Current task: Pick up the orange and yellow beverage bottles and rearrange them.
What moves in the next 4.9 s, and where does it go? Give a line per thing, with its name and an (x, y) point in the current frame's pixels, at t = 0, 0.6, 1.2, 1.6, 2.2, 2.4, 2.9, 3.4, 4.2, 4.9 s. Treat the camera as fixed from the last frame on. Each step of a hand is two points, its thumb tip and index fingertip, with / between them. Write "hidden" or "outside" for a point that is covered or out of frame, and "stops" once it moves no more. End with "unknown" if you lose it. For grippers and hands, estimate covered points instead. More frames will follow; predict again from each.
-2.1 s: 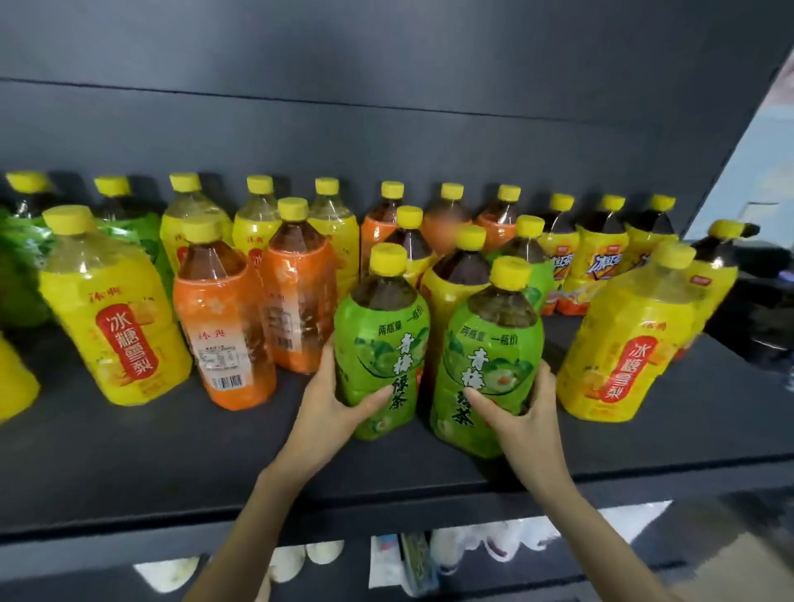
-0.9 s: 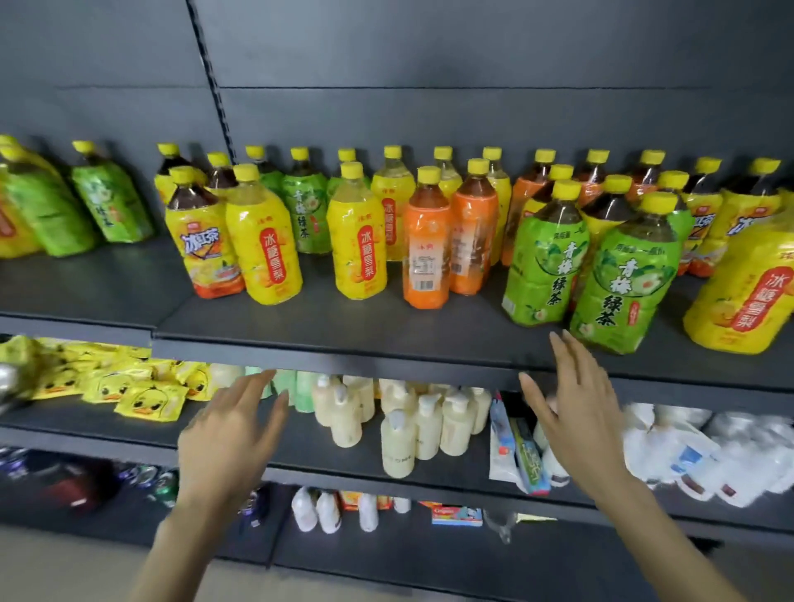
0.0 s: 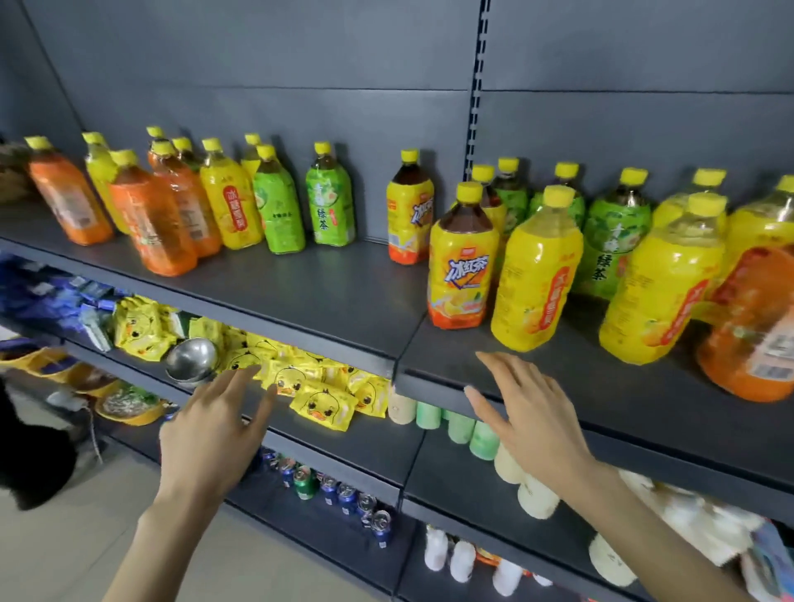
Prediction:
orange jasmine tea bottle: (151, 217) (151, 217) (151, 217) (149, 216) (175, 225) (167, 222) (131, 233) (175, 273) (393, 363) (669, 337)
orange jasmine tea bottle: (189, 205) (189, 205) (189, 205) (189, 205) (183, 203) (182, 207) (126, 205) (126, 212) (343, 267) (529, 283)
left hand: (270, 394)/(257, 375) (129, 330)/(124, 320) (77, 245)/(81, 234) (134, 215)/(130, 190) (175, 224)/(183, 189) (163, 226)/(190, 198) (102, 219)/(142, 207) (95, 220)/(153, 212) (322, 285)/(364, 266) (562, 324)/(515, 268)
right hand: (470, 381)/(482, 361) (274, 314)/(300, 304) (140, 249)/(177, 222) (116, 227)/(159, 196) (147, 230)/(180, 219) (131, 218)/(184, 221) (77, 231)/(167, 238) (142, 267)/(205, 274) (350, 368)/(443, 366) (620, 349)/(711, 330)

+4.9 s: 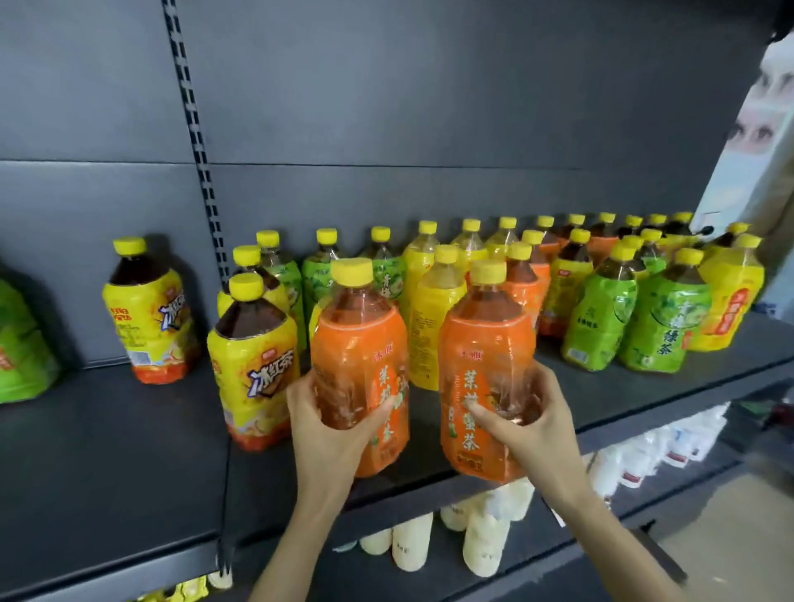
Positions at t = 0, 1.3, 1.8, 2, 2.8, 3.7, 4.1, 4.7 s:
orange jasmine tea bottle: (486, 379) (445, 330) stops
orange jasmine tea bottle: (360, 375) (378, 333) stops
left hand: (407, 404)/(334, 360) (376, 396)/(357, 369) outside outside unknown
right hand: (463, 407)/(501, 358) (440, 358)/(467, 320) (418, 465)/(424, 441) (332, 593)/(351, 531) outside outside unknown

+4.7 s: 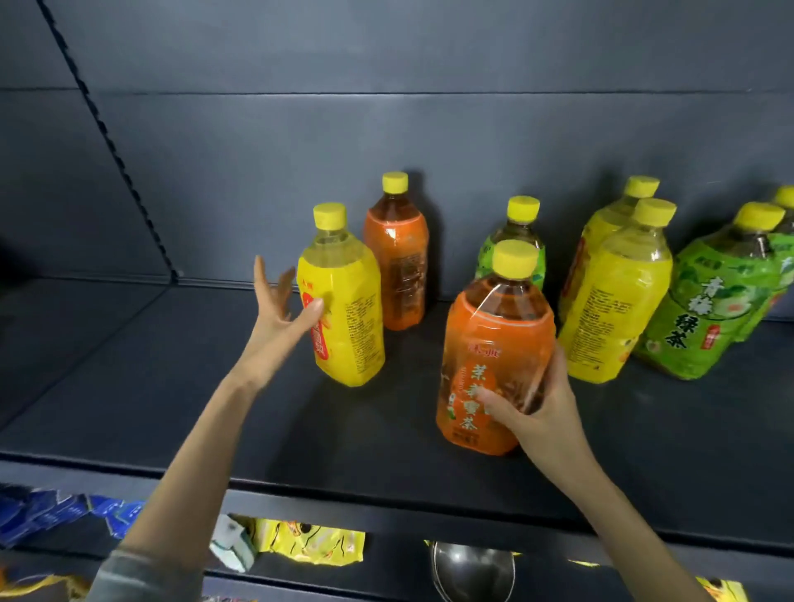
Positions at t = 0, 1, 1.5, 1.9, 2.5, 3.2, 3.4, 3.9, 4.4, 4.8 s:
yellow pear drink bottle: (340, 300) (371, 363) (389, 492) (606, 573) outside outside outside outside outside outside
orange jasmine tea bottle: (494, 356) (510, 346) (691, 579) outside hidden outside outside outside outside outside
left hand: (336, 301)/(270, 248) (403, 407)/(358, 350) (431, 577)/(383, 481) outside/(594, 505) outside outside outside outside outside outside
right hand: (464, 393)/(517, 326) (488, 384)/(536, 332) outside/(723, 568) outside unknown

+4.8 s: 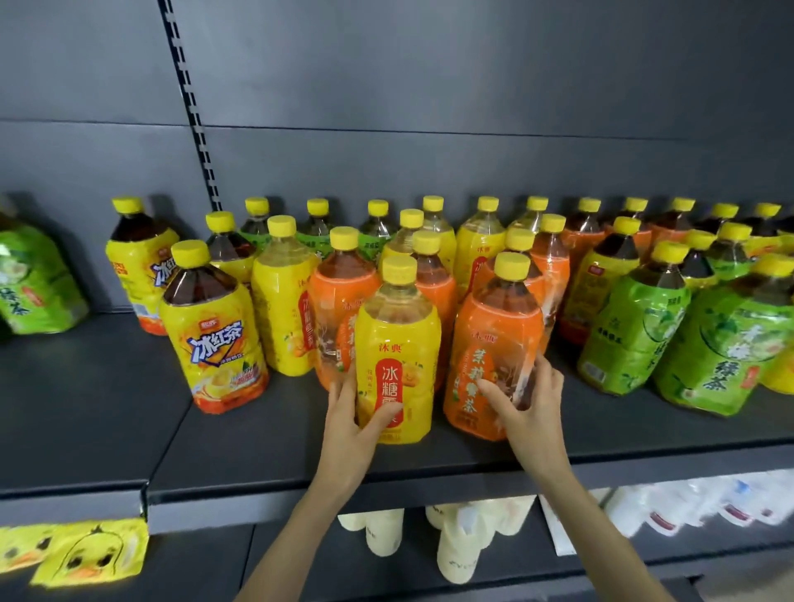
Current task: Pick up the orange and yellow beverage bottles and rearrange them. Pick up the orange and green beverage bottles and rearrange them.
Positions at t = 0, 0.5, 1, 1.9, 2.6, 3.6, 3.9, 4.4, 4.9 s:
left hand: (401, 397)/(368, 352) (319, 443)/(312, 403) outside outside outside outside outside outside outside
right hand: (478, 383)/(518, 340) (481, 438)/(513, 392) (231, 547)/(287, 488) outside outside outside outside outside outside

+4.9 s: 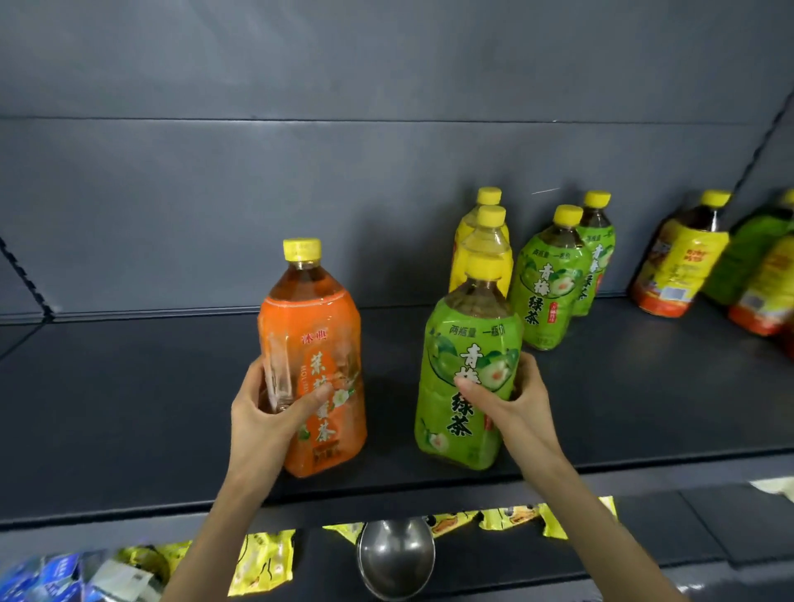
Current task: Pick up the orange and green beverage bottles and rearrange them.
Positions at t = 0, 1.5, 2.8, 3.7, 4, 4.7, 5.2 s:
orange jasmine tea bottle: (313, 366) outside outside outside outside outside outside
green plum tea bottle: (468, 369) outside outside outside outside outside outside
left hand: (340, 395)/(299, 354) outside outside outside outside outside outside
right hand: (446, 388)/(483, 349) outside outside outside outside outside outside

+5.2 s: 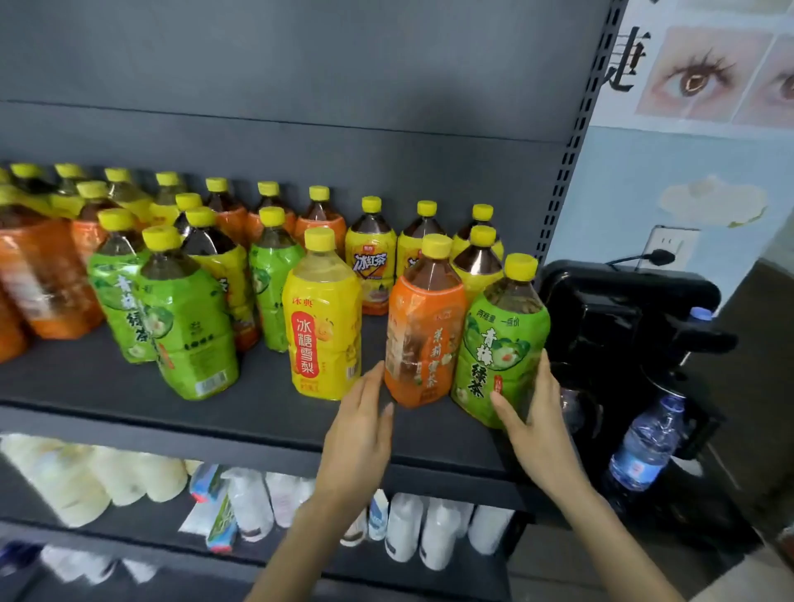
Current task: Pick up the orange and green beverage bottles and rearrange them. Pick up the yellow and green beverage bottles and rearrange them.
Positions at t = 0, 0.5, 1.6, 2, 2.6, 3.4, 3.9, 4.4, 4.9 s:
green plum tea bottle: (500, 348) (484, 349) hidden hidden hidden hidden hidden hidden hidden
left hand: (390, 397)/(384, 354) (129, 449)/(128, 414) outside outside outside outside outside outside outside
right hand: (491, 391)/(538, 342) (373, 430)/(393, 390) outside outside outside outside outside outside outside

